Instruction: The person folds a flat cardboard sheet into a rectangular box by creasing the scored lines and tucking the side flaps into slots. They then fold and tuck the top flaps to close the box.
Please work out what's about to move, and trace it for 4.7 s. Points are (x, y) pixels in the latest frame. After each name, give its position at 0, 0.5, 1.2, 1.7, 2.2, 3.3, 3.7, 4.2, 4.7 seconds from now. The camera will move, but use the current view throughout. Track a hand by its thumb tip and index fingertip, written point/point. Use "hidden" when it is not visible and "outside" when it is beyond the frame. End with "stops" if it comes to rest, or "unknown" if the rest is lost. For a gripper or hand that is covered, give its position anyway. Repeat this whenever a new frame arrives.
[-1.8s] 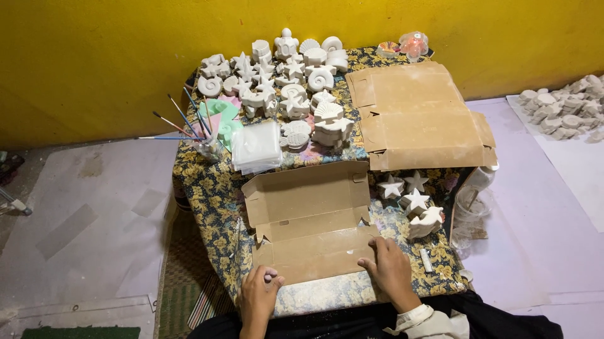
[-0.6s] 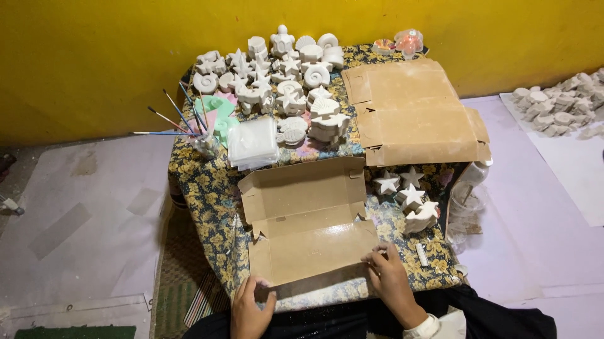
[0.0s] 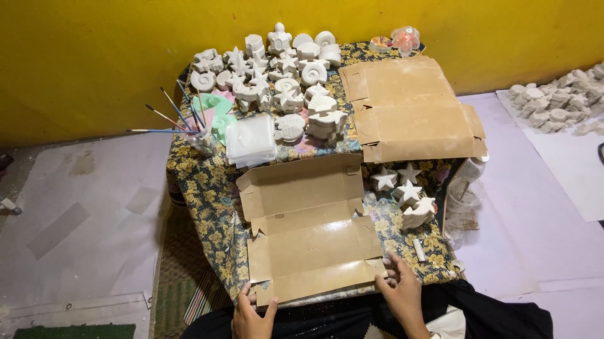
left hand: (276, 299)/(248, 284) (282, 305)/(281, 286) (284, 303)/(279, 287) (288, 296)/(282, 287) (283, 299)/(277, 294) (276, 295)/(279, 259) (273, 270)/(277, 268) (273, 258)/(274, 242) (265, 265)/(277, 239)
right hand: (377, 276)/(389, 252) (370, 283)/(368, 257) (359, 280)/(358, 262) (362, 279)/(360, 262) (362, 277)/(360, 261) (361, 283)/(346, 250) (360, 258)/(349, 246) (354, 248)/(347, 237) (356, 246)/(343, 227)

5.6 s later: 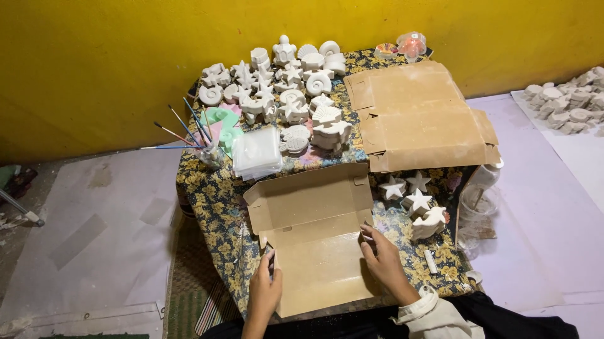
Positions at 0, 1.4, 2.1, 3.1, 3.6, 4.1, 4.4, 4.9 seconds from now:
brown cardboard box blank: (314, 239) (320, 253) (318, 253) (321, 253) (327, 274) stops
left hand: (277, 270)/(274, 251) (302, 271)/(285, 252) (319, 269)/(292, 257) (277, 251)/(264, 241) (269, 260)/(264, 255) (281, 248)/(266, 224) (283, 248)/(268, 219) (286, 251)/(267, 214)
right hand: (363, 245)/(361, 227) (348, 262)/(351, 236) (341, 247)/(346, 233) (358, 232)/(371, 212) (378, 237)/(372, 233) (363, 228)/(364, 204) (359, 222)/(362, 199) (370, 224)/(360, 199)

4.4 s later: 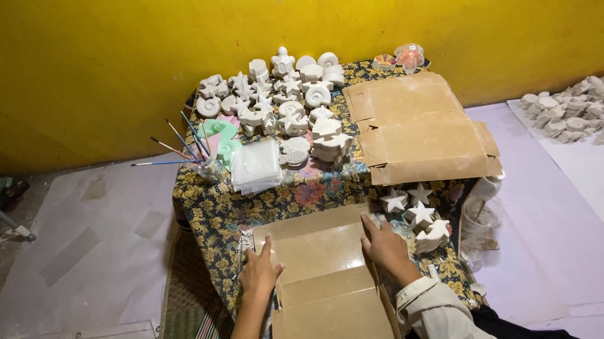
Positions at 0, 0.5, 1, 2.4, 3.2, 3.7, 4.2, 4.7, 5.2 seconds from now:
brown cardboard box blank: (327, 291) (326, 295) (323, 296) (323, 294) (325, 294) (325, 299) (333, 310) stops
left hand: (283, 265)/(267, 235) (286, 268)/(266, 230) (292, 259)/(280, 248) (280, 279)/(285, 248) (284, 270)/(282, 261) (289, 272)/(288, 274) (290, 276)/(281, 258) (282, 287)/(286, 246) (276, 279)/(288, 250)
right hand: (361, 236)/(363, 213) (371, 238)/(361, 213) (346, 253)/(353, 243) (358, 255)/(350, 239) (362, 249)/(360, 248) (366, 259)/(360, 261) (366, 260)/(369, 236) (379, 252)/(360, 215) (363, 251)/(349, 232)

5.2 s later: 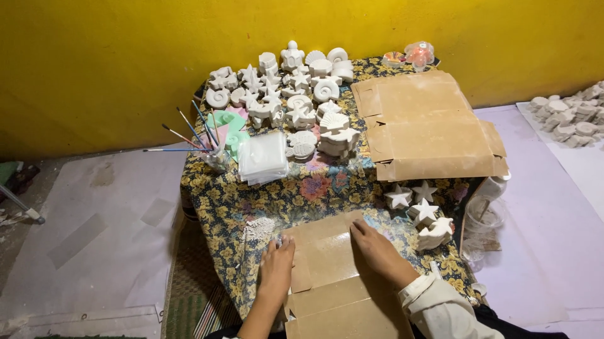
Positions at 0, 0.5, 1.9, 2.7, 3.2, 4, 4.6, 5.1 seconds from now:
left hand: (279, 267)/(292, 239) (284, 245)/(288, 245) (292, 251)/(285, 230) (282, 241)/(284, 236) (281, 257)/(274, 219) (273, 261)/(291, 245) (271, 279)/(286, 250) (286, 288)/(264, 272)
right hand: (365, 243)/(352, 224) (358, 222)/(352, 222) (350, 236)/(354, 213) (371, 223)/(359, 209) (373, 234)/(349, 211) (359, 253)/(344, 234) (392, 264)/(358, 242) (386, 272)/(395, 247)

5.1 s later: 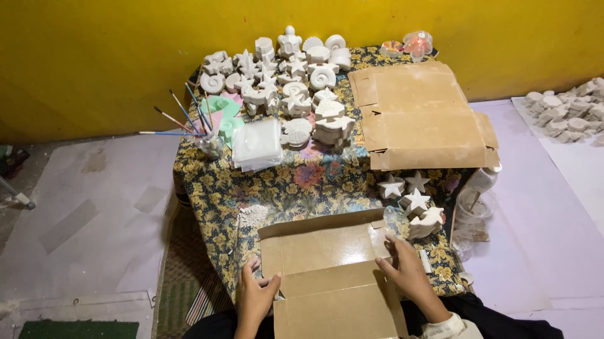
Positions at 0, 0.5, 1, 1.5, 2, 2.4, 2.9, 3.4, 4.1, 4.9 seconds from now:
brown cardboard box blank: (330, 284) (328, 279) (329, 271) (331, 274) (323, 258) (326, 276) (324, 289) (326, 297) (328, 289) (326, 265)
left hand: (278, 274)/(256, 259) (277, 277)/(252, 255) (275, 268)/(261, 254) (281, 271)/(265, 251) (276, 257)/(255, 240) (264, 264)/(266, 257) (258, 274)/(253, 256) (286, 333)/(285, 282) (267, 284)/(270, 267) (273, 264)/(266, 244)
right hand: (377, 259)/(386, 235) (373, 259)/(391, 217) (374, 240)/(373, 221) (380, 236)/(380, 242) (378, 227)/(369, 215) (372, 251)/(374, 244) (379, 283)/(383, 275) (386, 286)/(368, 274) (374, 262)/(367, 249) (367, 238)/(362, 220)

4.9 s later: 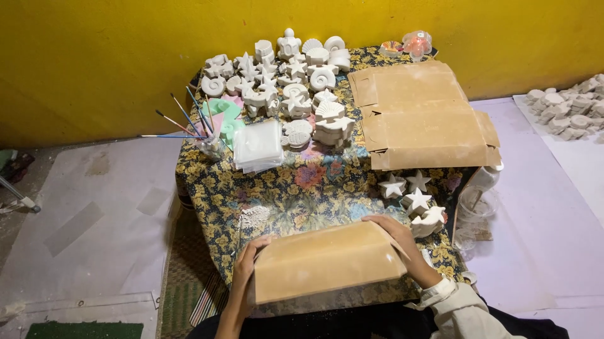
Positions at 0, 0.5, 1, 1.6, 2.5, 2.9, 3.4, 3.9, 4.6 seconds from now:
brown cardboard box blank: (328, 264) (332, 297) (331, 292) (331, 286) (321, 257) (322, 259) (326, 257) (323, 258) (320, 254)
left hand: (275, 263)/(268, 243) (276, 316)/(272, 293) (277, 304)/(279, 280) (275, 302)/(282, 283) (254, 248)/(259, 265) (257, 252)/(261, 251) (263, 251)/(270, 259) (268, 251)/(261, 270) (267, 248)/(270, 256)
right hand: (369, 237)/(364, 219) (388, 287)/(377, 277) (381, 287)/(370, 266) (383, 280)/(367, 265) (376, 226)/(373, 229) (376, 231)/(369, 233) (381, 232)/(375, 233) (379, 236)/(372, 228) (382, 234)/(376, 220)

